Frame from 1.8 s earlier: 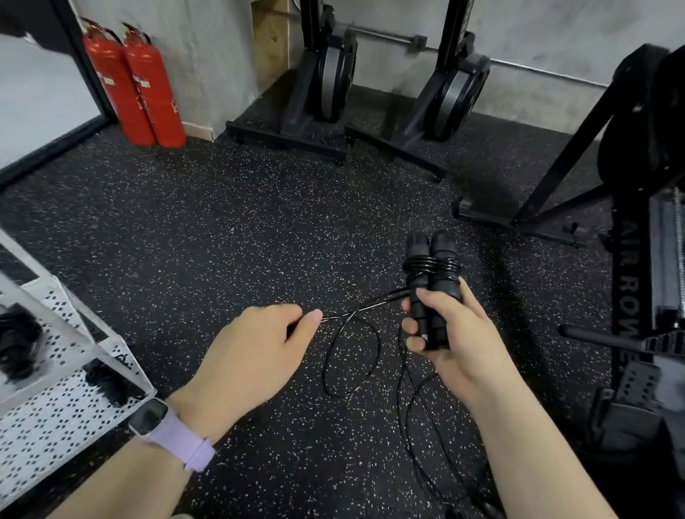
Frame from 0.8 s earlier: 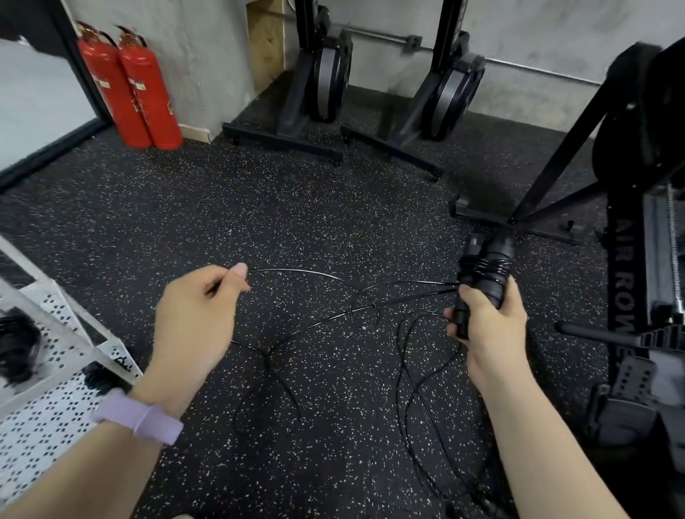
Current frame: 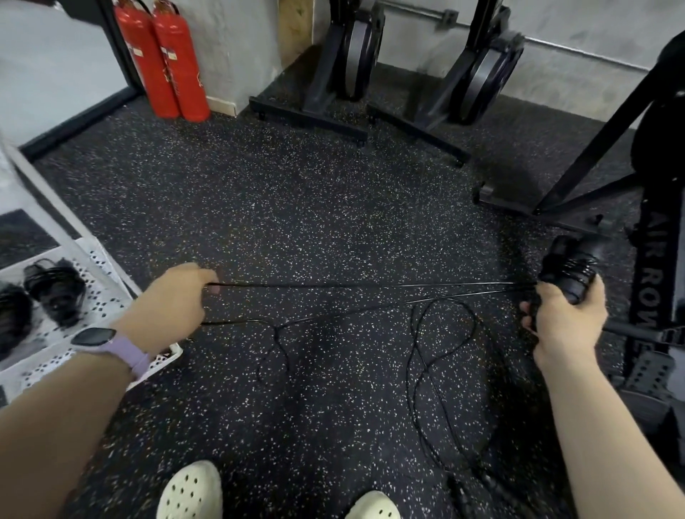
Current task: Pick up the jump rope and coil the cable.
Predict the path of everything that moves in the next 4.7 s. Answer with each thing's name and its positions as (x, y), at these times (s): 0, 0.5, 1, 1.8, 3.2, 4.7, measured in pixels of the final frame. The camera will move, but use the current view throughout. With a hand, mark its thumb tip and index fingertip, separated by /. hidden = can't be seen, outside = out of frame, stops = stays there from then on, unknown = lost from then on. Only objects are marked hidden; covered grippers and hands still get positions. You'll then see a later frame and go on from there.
black jump rope with foam handles: (570, 270) (505, 264) (544, 286) (400, 272) (388, 261) (378, 288)
left hand: (185, 305)/(210, 298) (156, 255)/(175, 289) (207, 337)/(183, 312) (316, 302)/(311, 269) (380, 254)/(378, 283) (360, 303)/(357, 309)
right hand: (543, 285)/(566, 268) (490, 286)/(513, 254) (524, 303)/(554, 277) (388, 292)/(390, 263) (391, 291)/(350, 287) (386, 340)/(377, 323)

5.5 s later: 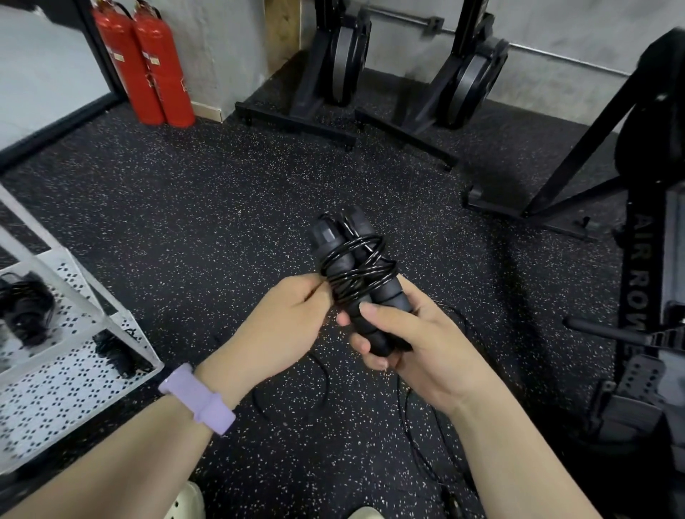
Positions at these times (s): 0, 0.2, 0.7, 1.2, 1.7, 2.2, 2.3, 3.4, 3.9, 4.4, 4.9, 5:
black jump rope with foam handles: (361, 274) (367, 264) (418, 245) (492, 239) (375, 328) (360, 285) (374, 272) (412, 244) (431, 243) (414, 246) (473, 235) (486, 239)
left hand: (333, 279)/(339, 313) (339, 288)/(342, 313) (324, 309)/(331, 304) (336, 308)/(342, 309) (355, 305)/(314, 335) (317, 292)/(304, 321) (339, 290)/(320, 326) (324, 268)/(343, 288) (356, 285)/(344, 288) (340, 290)/(359, 296) (270, 260)/(282, 264) (259, 255)/(268, 259)
right hand: (358, 312)/(349, 295) (360, 301)/(351, 285) (404, 269)/(395, 249) (475, 255)/(480, 247) (388, 349)/(381, 328) (364, 329)/(350, 300) (375, 308)/(367, 270) (398, 273)/(390, 257) (415, 265)/(409, 254) (399, 272)/(396, 260) (454, 256)/(453, 239) (467, 256)/(467, 241)

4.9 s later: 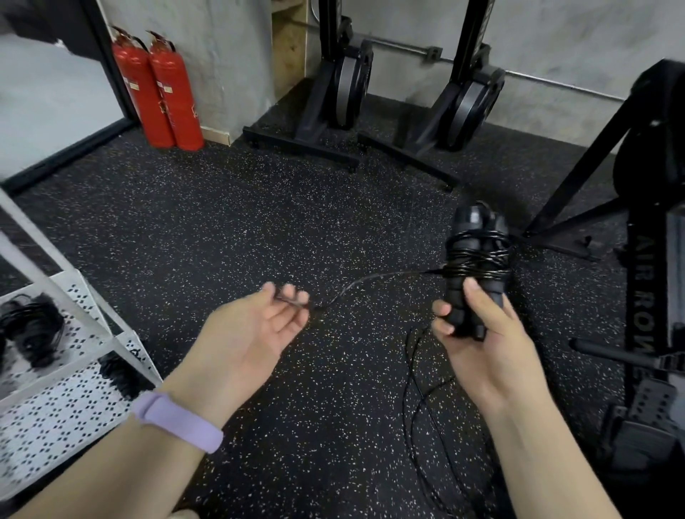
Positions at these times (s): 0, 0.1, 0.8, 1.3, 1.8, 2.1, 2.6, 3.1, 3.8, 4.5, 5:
black jump rope with foam handles: (477, 262) (489, 266) (433, 270) (378, 287) (338, 317) (325, 332) (361, 356) (385, 317) (363, 376) (373, 387) (363, 323)
left hand: (279, 285)/(291, 289) (269, 280)/(277, 285) (321, 300)/(330, 267) (345, 304)/(343, 336) (339, 284)/(332, 336) (339, 294)/(322, 335) (378, 326)/(376, 355) (343, 342)/(337, 358) (370, 378)/(374, 358) (375, 374)/(398, 322) (378, 330)/(368, 264)
right hand: (459, 283)/(458, 265) (472, 282)/(472, 267) (418, 294)/(415, 281) (371, 318)/(364, 300) (333, 350)/(352, 290) (314, 366)/(342, 286) (349, 373)/(328, 361) (366, 333)/(371, 309) (357, 336)/(328, 320) (409, 292)/(338, 361) (375, 305)/(344, 309)

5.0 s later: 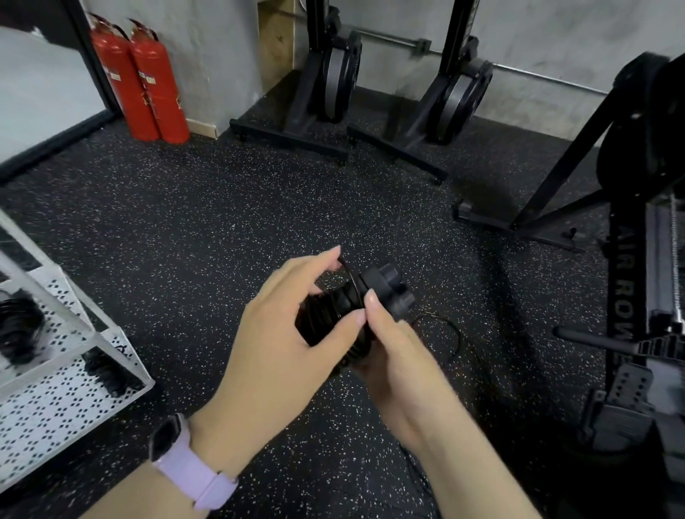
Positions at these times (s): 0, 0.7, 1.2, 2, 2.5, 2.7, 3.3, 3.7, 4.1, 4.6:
black jump rope with foam handles: (345, 310) (338, 358) (330, 373) (338, 339) (317, 355) (328, 366) (324, 374) (336, 365) (345, 349) (348, 327)
left hand: (359, 317)/(349, 252) (313, 278)/(323, 240) (296, 302)/(307, 303) (286, 274)/(291, 298) (277, 248)/(285, 281) (297, 254)/(297, 286) (308, 287)/(295, 324) (315, 295)/(319, 325) (310, 299)/(308, 310) (313, 287)/(318, 293)
right hand: (355, 292)/(326, 298) (328, 309)/(318, 311) (319, 315)/(304, 331) (320, 300)/(321, 309) (331, 288)/(277, 327) (357, 278)/(276, 331) (318, 324)/(282, 339) (334, 313)/(295, 327) (339, 303)/(320, 298) (377, 277)/(327, 285)

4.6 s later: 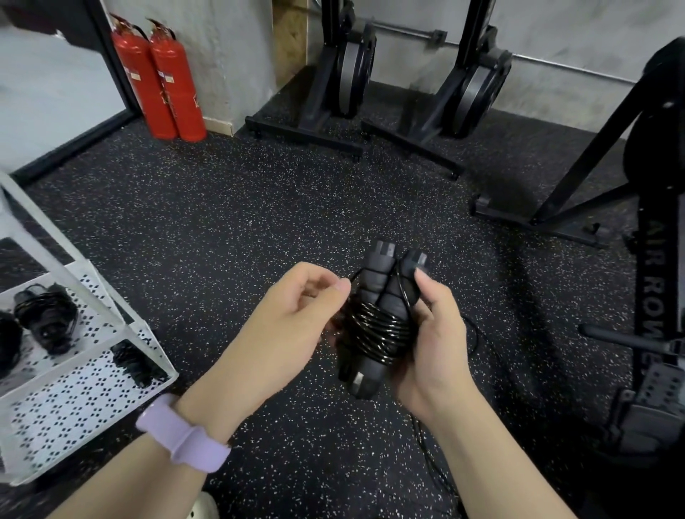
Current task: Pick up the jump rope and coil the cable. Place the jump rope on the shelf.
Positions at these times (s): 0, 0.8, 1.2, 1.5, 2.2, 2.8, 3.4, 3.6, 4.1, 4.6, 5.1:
black jump rope with foam handles: (380, 321) (233, 265) (46, 242) outside hidden hidden outside outside outside outside hidden
left hand: (345, 281)/(349, 288) (194, 343)/(206, 318) outside/(18, 305) outside unknown
right hand: (410, 271)/(358, 279) (220, 216)/(192, 225) (22, 259)/(38, 247) outside unknown

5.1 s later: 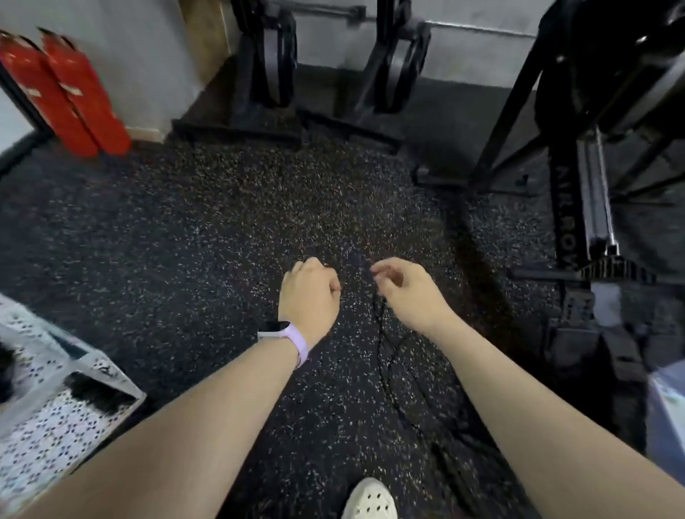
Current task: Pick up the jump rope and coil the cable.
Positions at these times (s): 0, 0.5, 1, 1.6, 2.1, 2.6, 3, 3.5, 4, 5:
black jump rope with foam handles: (398, 358) (398, 358) (398, 358) (400, 353) (395, 356) (393, 356) (395, 353) (383, 350) (373, 361) (340, 372)
left hand: (332, 287)/(339, 294) (345, 335)/(339, 343) (373, 380)/(375, 391) (370, 364)/(379, 370) (312, 355)/(318, 353) (334, 362)/(338, 361) (375, 361)/(384, 378) (325, 361)/(334, 363) (329, 416)/(327, 402) (332, 357)/(333, 363)
right hand: (383, 276)/(370, 274) (401, 354)/(396, 353) (396, 405)/(399, 412) (373, 367)/(371, 371) (427, 393)/(423, 393) (439, 366)/(436, 365) (373, 378)/(371, 386) (435, 419)/(440, 405) (390, 372)/(380, 379) (335, 354)/(331, 365)

